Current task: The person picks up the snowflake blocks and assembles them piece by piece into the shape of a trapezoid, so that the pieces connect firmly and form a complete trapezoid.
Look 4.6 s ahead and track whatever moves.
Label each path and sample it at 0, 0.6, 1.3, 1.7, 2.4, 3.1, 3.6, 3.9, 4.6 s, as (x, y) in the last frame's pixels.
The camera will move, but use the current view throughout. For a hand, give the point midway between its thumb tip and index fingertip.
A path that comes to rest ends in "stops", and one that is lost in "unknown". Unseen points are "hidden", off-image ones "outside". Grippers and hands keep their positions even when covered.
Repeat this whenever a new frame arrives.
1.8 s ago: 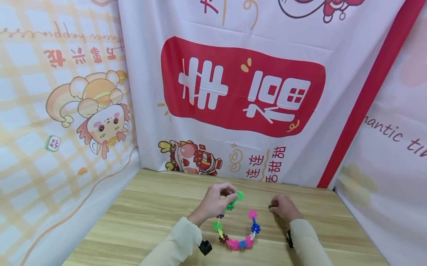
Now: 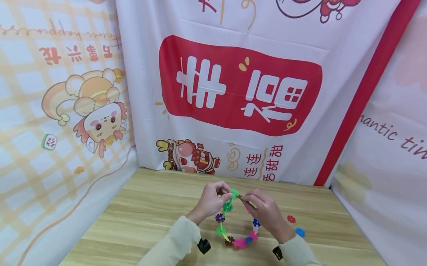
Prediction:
multicolored snowflake block chain: (238, 243) (251, 234) (248, 237) (246, 235) (243, 230) stops
red snowflake block: (292, 219) (292, 219) (292, 219) (292, 219) (291, 218) (282, 208) (260, 196) (250, 197) (243, 194)
left hand: (228, 195) (238, 195) (242, 199) (238, 197) (237, 196) stops
right hand: (237, 201) (239, 196) (249, 198) (279, 204) (285, 218) (278, 209) (257, 198) (248, 197) (239, 196)

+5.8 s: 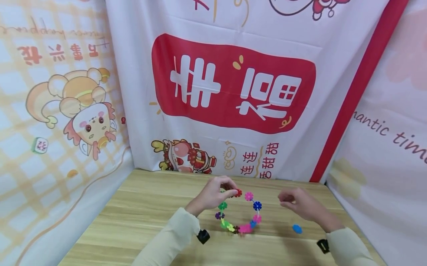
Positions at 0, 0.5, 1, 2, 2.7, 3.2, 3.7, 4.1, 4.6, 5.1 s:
multicolored snowflake block chain: (243, 229) (242, 229) (241, 229) (239, 230) (237, 232) (235, 234) (237, 238) (237, 239) (249, 241) (248, 241)
light blue snowflake block: (297, 229) (296, 228) (296, 229) (279, 208) (247, 192) (240, 191) (236, 195) (239, 195) stops
right hand: (273, 203) (292, 230) (291, 232) (274, 209) (243, 194) (236, 193) (234, 196) (236, 197) (237, 199) (239, 200)

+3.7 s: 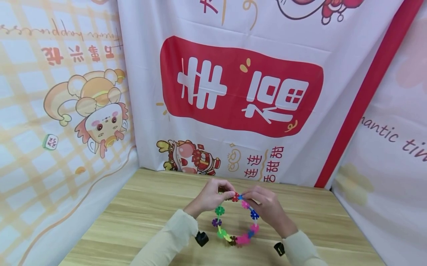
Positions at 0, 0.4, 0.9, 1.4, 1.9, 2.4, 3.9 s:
multicolored snowflake block chain: (240, 240) (240, 241) (253, 244) (251, 244) (252, 231) (257, 228) (251, 245)
red snowflake block: (236, 197) (237, 196) (239, 198) (236, 198) (233, 196) (236, 197) (233, 207)
left hand: (230, 193) (237, 194) (242, 200) (240, 200) (237, 199) (240, 199) (228, 195)
right hand: (238, 199) (240, 199) (242, 201) (243, 203) (247, 197) (247, 196) (240, 201)

